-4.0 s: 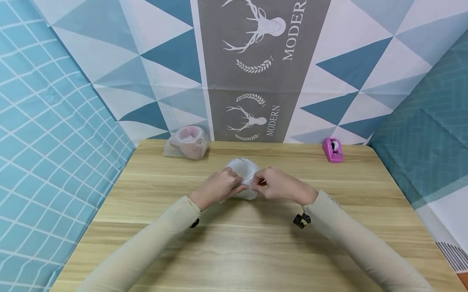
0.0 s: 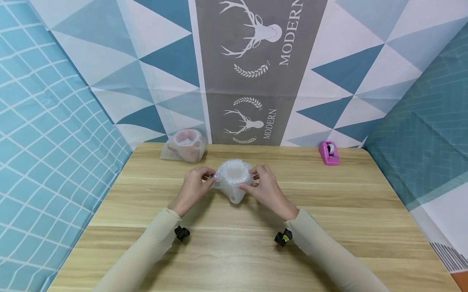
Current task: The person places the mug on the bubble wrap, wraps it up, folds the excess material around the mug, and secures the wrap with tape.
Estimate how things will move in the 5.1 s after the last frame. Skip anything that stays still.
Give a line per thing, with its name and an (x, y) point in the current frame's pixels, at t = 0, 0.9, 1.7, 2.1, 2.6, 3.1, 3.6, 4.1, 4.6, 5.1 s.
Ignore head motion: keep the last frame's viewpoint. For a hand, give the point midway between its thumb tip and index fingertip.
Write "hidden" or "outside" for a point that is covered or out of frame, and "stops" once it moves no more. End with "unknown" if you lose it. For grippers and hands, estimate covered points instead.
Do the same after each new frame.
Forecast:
white mug in bubble wrap: (233, 179) (219, 178) (194, 176) (183, 177) (176, 176) (180, 176) (179, 175) (170, 171) (161, 166) (155, 161)
left hand: (210, 177) (196, 175) (169, 174) (157, 175) (150, 174) (177, 174) (176, 178) (165, 177) (158, 170) (151, 166)
right hand: (241, 182) (224, 178) (198, 176) (188, 178) (183, 177) (188, 180) (196, 190) (213, 189) (217, 195) (202, 197)

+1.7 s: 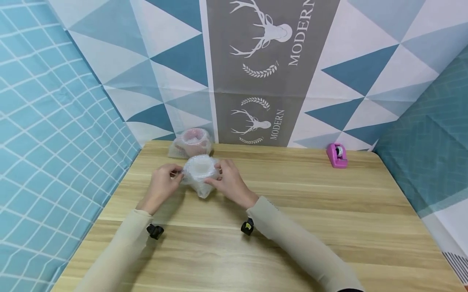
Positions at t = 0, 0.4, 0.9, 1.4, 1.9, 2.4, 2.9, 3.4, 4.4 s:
white mug in bubble wrap: (200, 174) (190, 175) (183, 174) (187, 174) (186, 173) (177, 169) (169, 163) (163, 159) (154, 152)
left hand: (176, 172) (165, 172) (158, 171) (184, 171) (183, 176) (172, 175) (165, 167) (159, 163) (149, 155)
right hand: (205, 175) (194, 176) (190, 175) (195, 179) (202, 188) (219, 188) (223, 194) (208, 196) (208, 203)

